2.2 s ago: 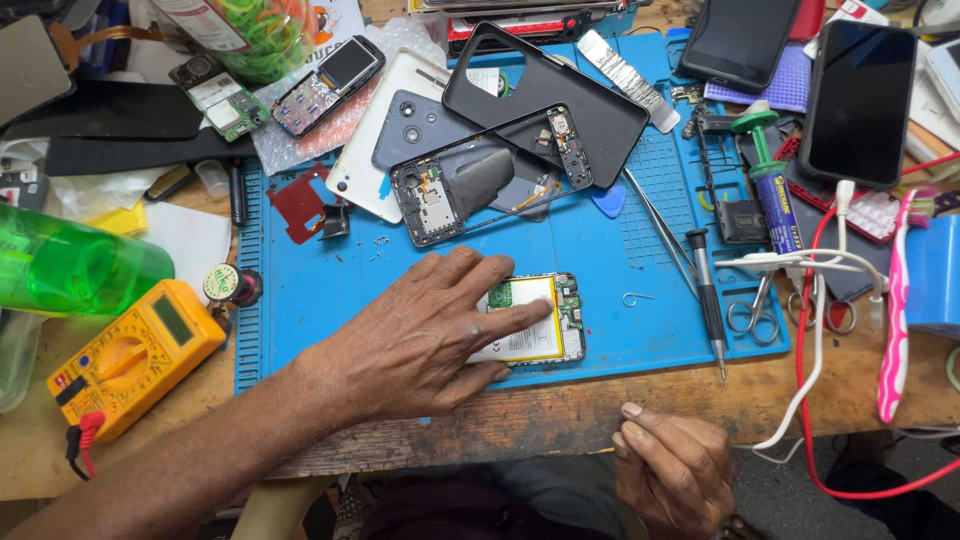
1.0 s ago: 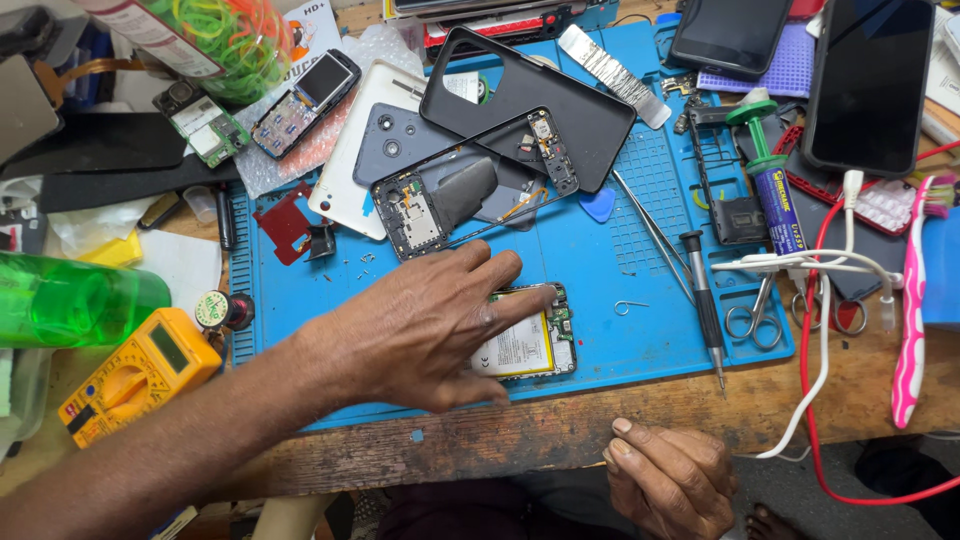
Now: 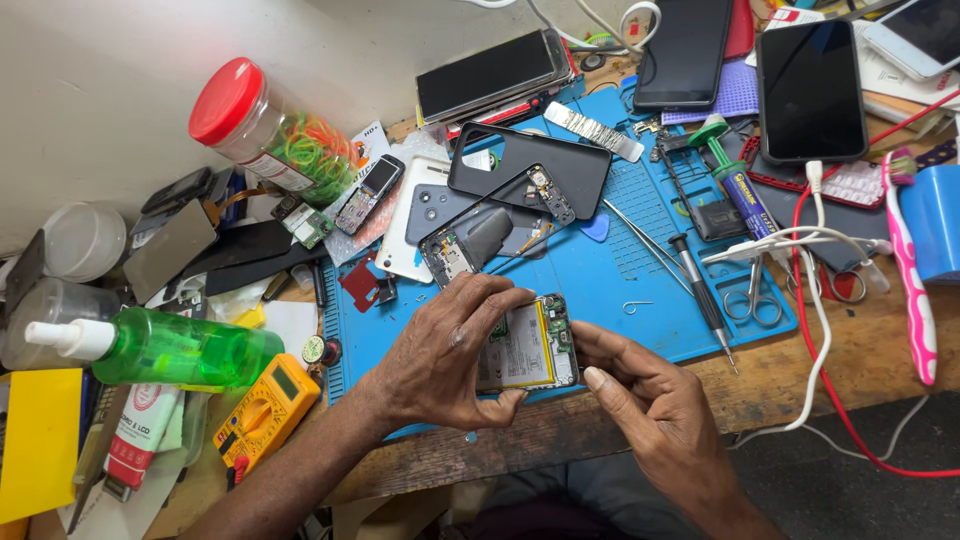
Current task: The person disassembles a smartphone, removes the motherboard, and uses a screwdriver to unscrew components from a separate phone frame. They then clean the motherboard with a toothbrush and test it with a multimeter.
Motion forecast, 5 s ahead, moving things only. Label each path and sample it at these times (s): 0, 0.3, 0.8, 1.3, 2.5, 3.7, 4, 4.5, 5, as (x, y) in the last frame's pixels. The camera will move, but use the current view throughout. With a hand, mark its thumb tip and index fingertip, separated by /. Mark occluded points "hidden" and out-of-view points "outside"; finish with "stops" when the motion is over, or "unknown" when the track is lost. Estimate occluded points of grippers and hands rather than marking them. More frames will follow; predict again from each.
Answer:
left hand: (512, 397)/(526, 296) (512, 398)/(526, 298) (513, 397)/(528, 299) (524, 380)/(530, 293) (576, 311)/(572, 309) (564, 317)/(566, 311) (558, 320)/(561, 313) (559, 327)/(566, 323) (568, 318)/(570, 316)
right hand: (593, 379)/(575, 330) (596, 378)/(579, 326) (600, 361)/(583, 326) (672, 334)/(658, 301) (679, 344)/(670, 319) (676, 345)/(667, 318) stops

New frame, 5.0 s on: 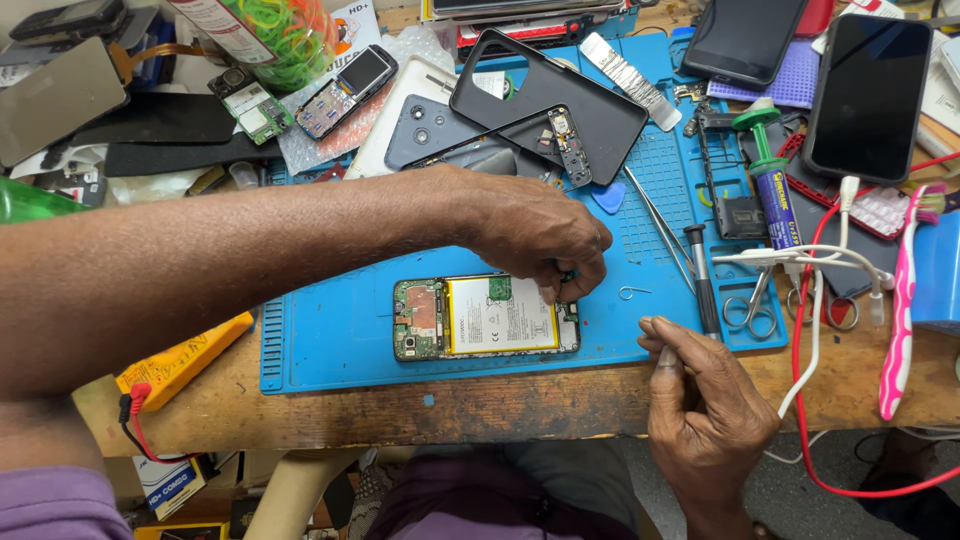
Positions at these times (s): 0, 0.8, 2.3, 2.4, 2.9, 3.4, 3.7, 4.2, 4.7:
pink and white toothbrush: (903, 305) (903, 305) (903, 305) (903, 305) outside (655, 237) (447, 224) (77, 200) (80, 218)
left hand: (552, 305)/(554, 303) (525, 310)/(562, 294) (541, 335)/(570, 275) (551, 335)/(577, 269) (576, 323)/(590, 258) (555, 331)/(575, 294) (137, 287)/outside (132, 199)/outside (140, 192)/outside
right hand: (663, 349)/(658, 321) (661, 350)/(660, 323) (948, 247)/(951, 214) outside outside (574, 135)/(585, 116) (586, 105)/(596, 77) (125, 225)/(95, 176) (129, 250)/(112, 200)

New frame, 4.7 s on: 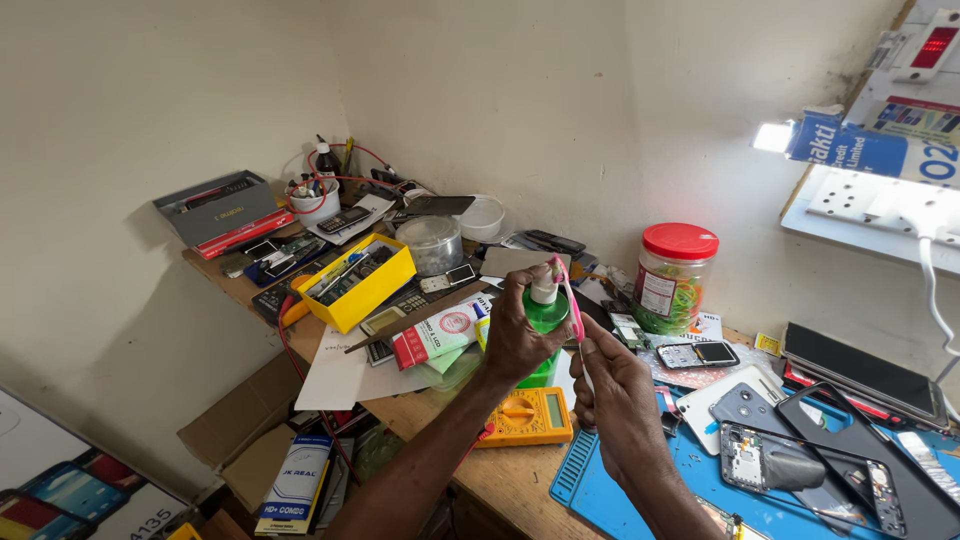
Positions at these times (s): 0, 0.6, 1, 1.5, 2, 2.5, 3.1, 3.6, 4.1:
pink and white toothbrush: (574, 316) (580, 316) (590, 323) outside outside outside outside outside outside
left hand: (574, 319)/(544, 270) (578, 317)/(546, 267) (581, 323)/(550, 274) (712, 522)/(737, 503) outside outside outside outside (733, 500)/(755, 476)
right hand: (583, 346)/(574, 316) (590, 343)/(578, 315) (597, 348)/(584, 319) outside outside outside outside outside outside

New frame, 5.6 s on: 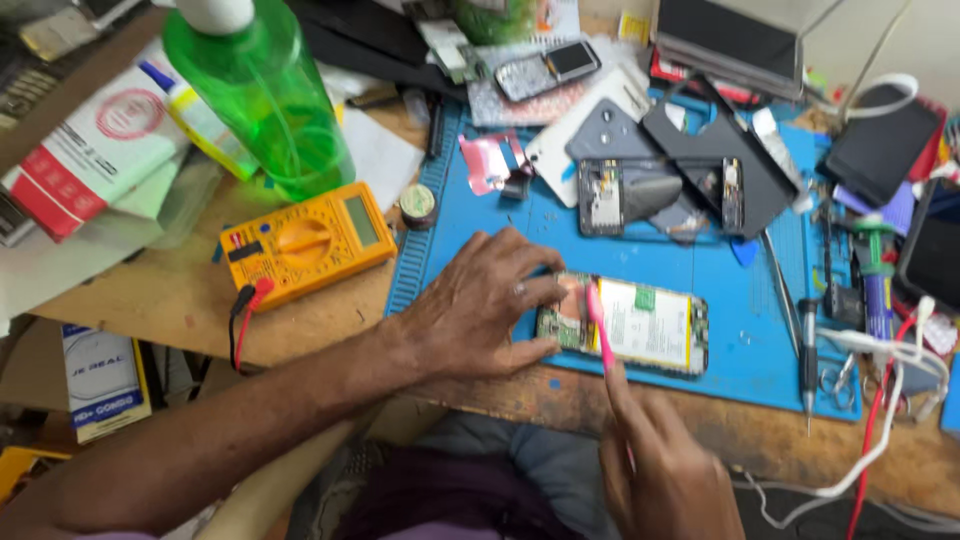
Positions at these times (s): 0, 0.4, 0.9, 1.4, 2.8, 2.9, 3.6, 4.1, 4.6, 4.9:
opened smartphone with exposed battery: (622, 322) (622, 322) (622, 322) (622, 322) (622, 322) (622, 322) (672, 330) (612, 336) (619, 341) (619, 341)
pink and white toothbrush: (607, 357) (605, 335) (614, 359) (643, 371) (860, 361) (862, 370) (870, 382) stops
left hand: (548, 343)/(558, 290) (546, 349)/(559, 295) (549, 350)/(557, 298) (549, 346)/(553, 296) (554, 358)/(579, 280) (558, 360)/(584, 274) (571, 305)/(610, 197) (590, 443)/(631, 326) (586, 429)/(624, 332) (594, 451)/(629, 340)
right hand: (608, 424)/(611, 348) (609, 427)/(612, 361) (623, 429)/(624, 361) (642, 434)/(642, 366) (833, 392)/(871, 350) (806, 380)/(843, 330) (724, 361)/(708, 326) (624, 368)/(635, 322) (657, 338)/(644, 297) (675, 347)/(652, 302)

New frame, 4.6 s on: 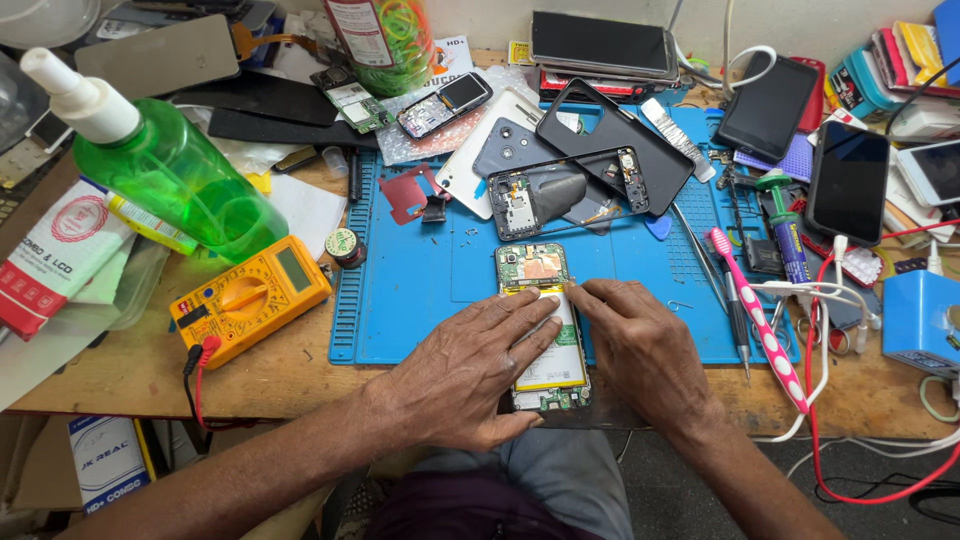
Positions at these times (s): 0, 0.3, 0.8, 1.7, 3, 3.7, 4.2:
yellow digital multimeter: (249, 301) (249, 301) (250, 294) (411, 295) (398, 293) stops
red multimeter probe with lead: hidden hidden hidden hidden (417, 512) (398, 516) (642, 494)
black multimeter probe with lead: hidden hidden hidden hidden (440, 508) (546, 505) (662, 503)
left hand: (533, 417)/(551, 319) (541, 437)/(553, 325) (243, 353)/(184, 274) (412, 363)/(367, 303) (373, 479)/(402, 491) (273, 521)/(313, 475) (622, 446)/(653, 407)
right hand: (592, 318)/(569, 283) (616, 324)/(583, 286) (619, 303)/(605, 270) (415, 304)/(434, 297) (527, 536)/(516, 524) (676, 438)/(660, 406) (616, 487)/(604, 404)

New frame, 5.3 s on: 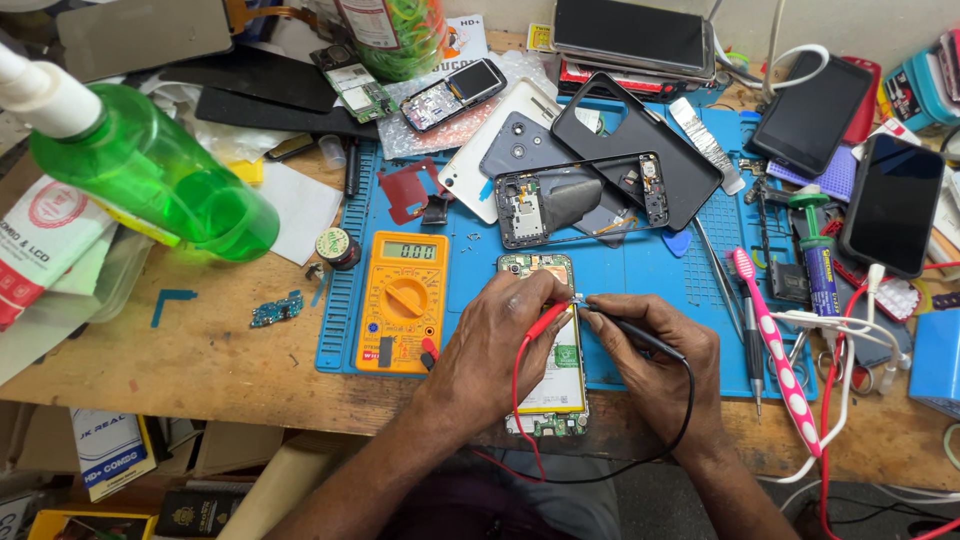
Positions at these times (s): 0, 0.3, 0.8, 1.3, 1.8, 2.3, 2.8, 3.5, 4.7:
red multimeter probe with lead: (546, 321) (551, 321) (554, 320) (553, 320) (546, 339) (552, 331) (413, 354) (360, 387) (367, 389)
black multimeter probe with lead: (642, 334) (640, 335) (640, 332) (638, 332) (627, 337) (631, 340) (643, 338) (577, 341) (580, 341)
left hand: (566, 320)/(562, 299) (570, 322)/(569, 301) (565, 319)/(567, 299) (563, 320)/(565, 299) (557, 328)/(561, 301) (557, 329)/(559, 310) (460, 325)/(446, 298) (410, 356)/(385, 328) (414, 363)/(393, 333)
right hand: (593, 323)/(598, 301) (594, 322)/(597, 300) (592, 320)/(597, 297) (590, 320)/(596, 298) (589, 326)/(590, 302) (588, 326)/(595, 301) (606, 316)/(602, 298) (571, 336)/(556, 317) (578, 339)/(556, 321)

